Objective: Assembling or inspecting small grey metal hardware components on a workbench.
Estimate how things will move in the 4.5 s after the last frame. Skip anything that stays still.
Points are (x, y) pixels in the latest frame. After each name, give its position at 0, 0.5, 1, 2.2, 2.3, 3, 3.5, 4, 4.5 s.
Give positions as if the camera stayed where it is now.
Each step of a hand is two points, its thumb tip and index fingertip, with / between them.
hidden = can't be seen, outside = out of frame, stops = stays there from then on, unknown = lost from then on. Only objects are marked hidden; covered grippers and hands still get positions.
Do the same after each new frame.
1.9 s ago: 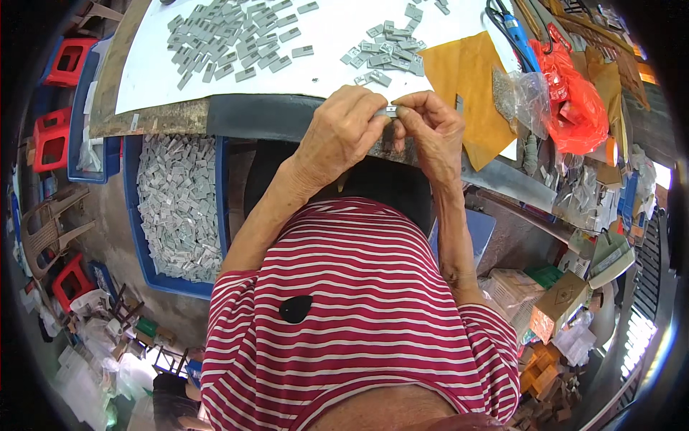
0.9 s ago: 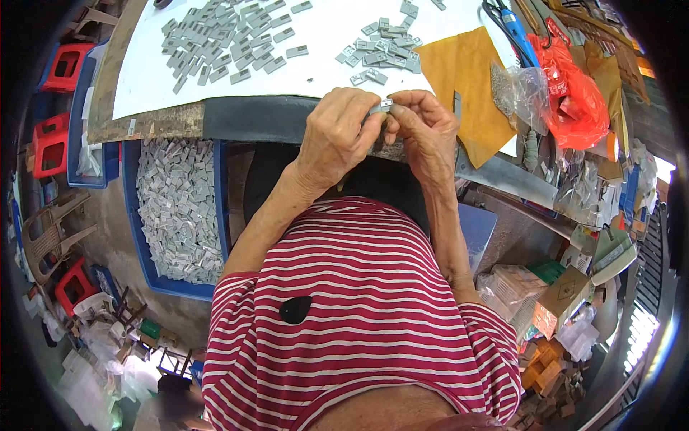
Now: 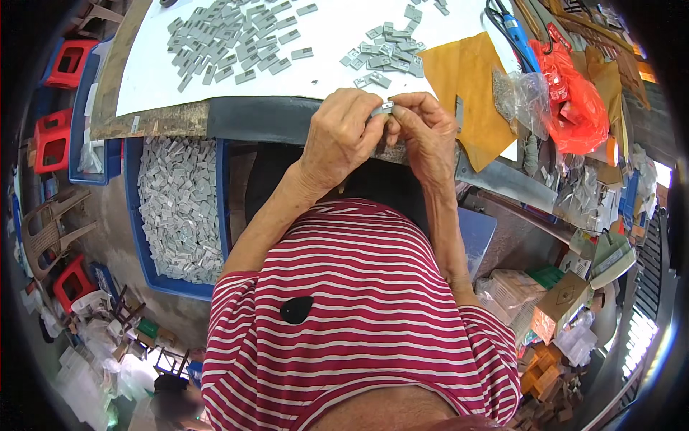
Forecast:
small grey rectangular plate: (383, 109) (351, 72) (314, 13) (309, 18) stops
small grey rectangular plate: hidden hidden hidden (351, 58) (351, 58) (360, 84) (397, 101) stops
left hand: (378, 119)/(377, 105) (358, 81)/(354, 70) (314, 21)/(308, 14) (346, 62)/(343, 55) (346, 63)/(344, 56) (360, 86)/(364, 76) (393, 108)/(398, 95) (386, 105)/(390, 89) (389, 105)/(392, 92)
right hand: (398, 108)/(395, 102) (405, 109)/(400, 103) (409, 123)/(405, 117) (466, 102)/(466, 99) (466, 102)/(466, 99) (466, 100)/(470, 98) (460, 98)/(453, 105) (399, 113)/(398, 118) (405, 106)/(401, 112)

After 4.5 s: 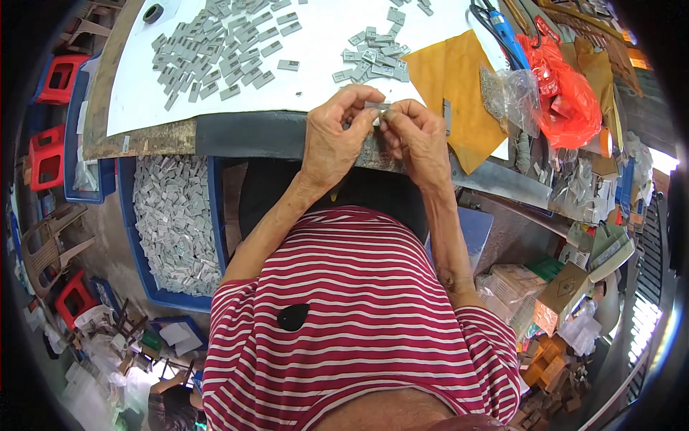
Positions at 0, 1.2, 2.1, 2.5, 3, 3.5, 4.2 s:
small grey rectangular plate: (377, 108) (375, 112) (379, 119) (376, 120) (327, 96) (291, 79) (288, 53)
left hand: (373, 113)/(376, 99) (371, 112)/(372, 101) (373, 123)/(374, 111) (369, 125)/(372, 112) (331, 102)/(328, 88) (289, 87)/(285, 77) (282, 61)/(278, 59)
right hand: (390, 113)/(386, 119) (389, 113)/(390, 117) (394, 115)/(391, 116) (389, 117)/(389, 117) (392, 111)/(383, 107) (418, 123)/(410, 117) (467, 112)/(464, 108)

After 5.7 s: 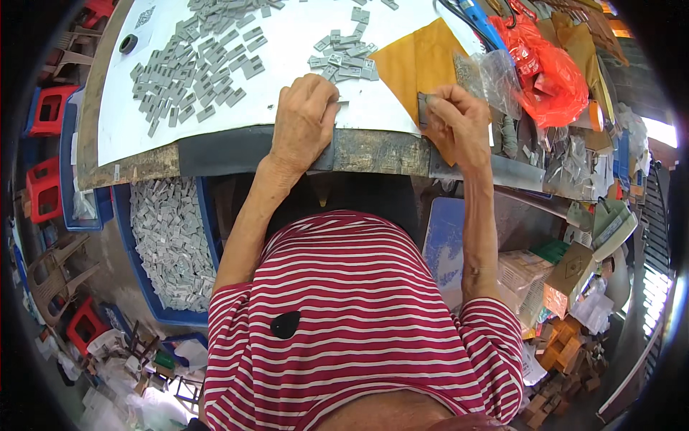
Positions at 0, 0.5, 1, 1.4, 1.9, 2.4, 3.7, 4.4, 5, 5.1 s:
small grey rectangular plate: (341, 103) (351, 103) (345, 115) (354, 120) (357, 124) (353, 127) (343, 118) (265, 82) hidden hidden
left hand: (334, 106)/(334, 99) (350, 109)/(355, 93) (345, 112)/(350, 102) (346, 114)/(351, 110) (351, 124)/(354, 119) (347, 123)/(350, 116) (341, 127)/(340, 110) (268, 90)/(261, 79) (284, 86)/(281, 77) (303, 87)/(302, 78)
right hand: (431, 99)/(431, 100) (385, 108)/(381, 110) (371, 114)/(367, 116) (376, 113)/(373, 112) (371, 121)/(369, 119) (366, 124)/(367, 121) (371, 109)/(360, 110) (385, 120)/(374, 120) unknown

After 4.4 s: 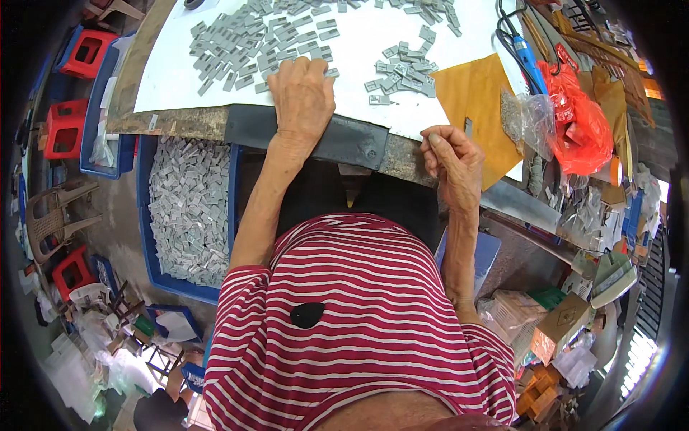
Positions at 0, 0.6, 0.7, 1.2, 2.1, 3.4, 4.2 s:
small grey rectangular plate: hidden hidden hidden (367, 85) (376, 92) (399, 126) (406, 129)
left hand: (329, 81)/(325, 70) (347, 82)/(346, 72) (364, 87)/(365, 79) (363, 88)/(363, 82) (372, 100)/(370, 91) (402, 131)/(403, 113) (399, 130)/(405, 120)

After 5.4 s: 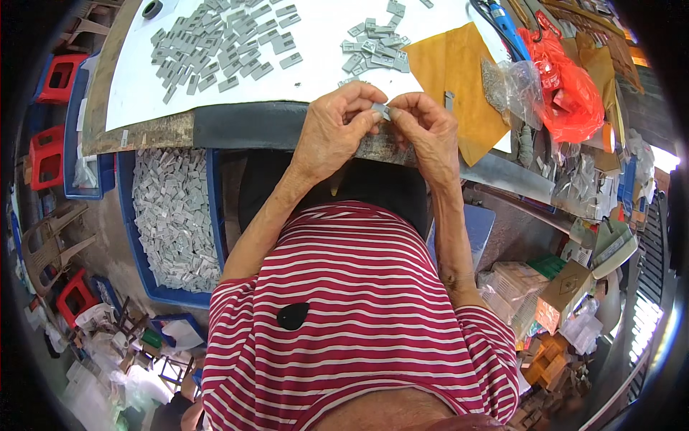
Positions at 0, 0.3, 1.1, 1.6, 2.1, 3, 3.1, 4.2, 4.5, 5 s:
small grey rectangular plate: (381, 111) (384, 112) (385, 114) (375, 99) (310, 31) hidden hidden (305, 30) stops
small grey rectangular plate: hidden hidden hidden hidden hidden (353, 45) (353, 45) (347, 59) (357, 70) (367, 87)
left hand: (377, 115)/(384, 102) (378, 115)/(385, 104) (381, 117)/(387, 106) (368, 110)/(369, 91) (309, 33)/(300, 25) (347, 46)/(348, 40) (348, 47)/(349, 40) (341, 63)/(338, 56) (349, 77)/(344, 70) (359, 93)/(360, 88)
right hand: (394, 111)/(392, 111) (395, 111)/(394, 111) (395, 112)/(397, 113) (394, 97)/(388, 95) (420, 102)/(411, 98) (459, 119)/(453, 113) (463, 118)/(457, 112) (460, 94)/(464, 93) (465, 89)/(467, 91) (469, 92)/(468, 96)

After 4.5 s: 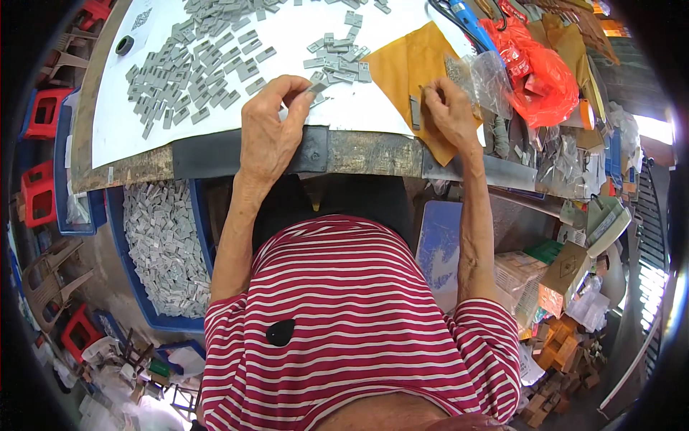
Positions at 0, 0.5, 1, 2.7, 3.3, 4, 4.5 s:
small grey rectangular plate: (317, 88) (328, 103) (341, 114) (334, 111) stops
left hand: (308, 96)/(304, 89) (321, 111)/(322, 105) (333, 120)/(336, 116) (328, 119)/(332, 111) (327, 123)/(335, 108) (333, 129)/(335, 108) (332, 126)/(336, 108)
right hand: (430, 90)/(432, 91) (433, 92)/(433, 96) (412, 104)/(414, 105) (372, 109)/(367, 104) (352, 114)/(347, 109) (346, 111)/(343, 105) (347, 111)/(341, 105)

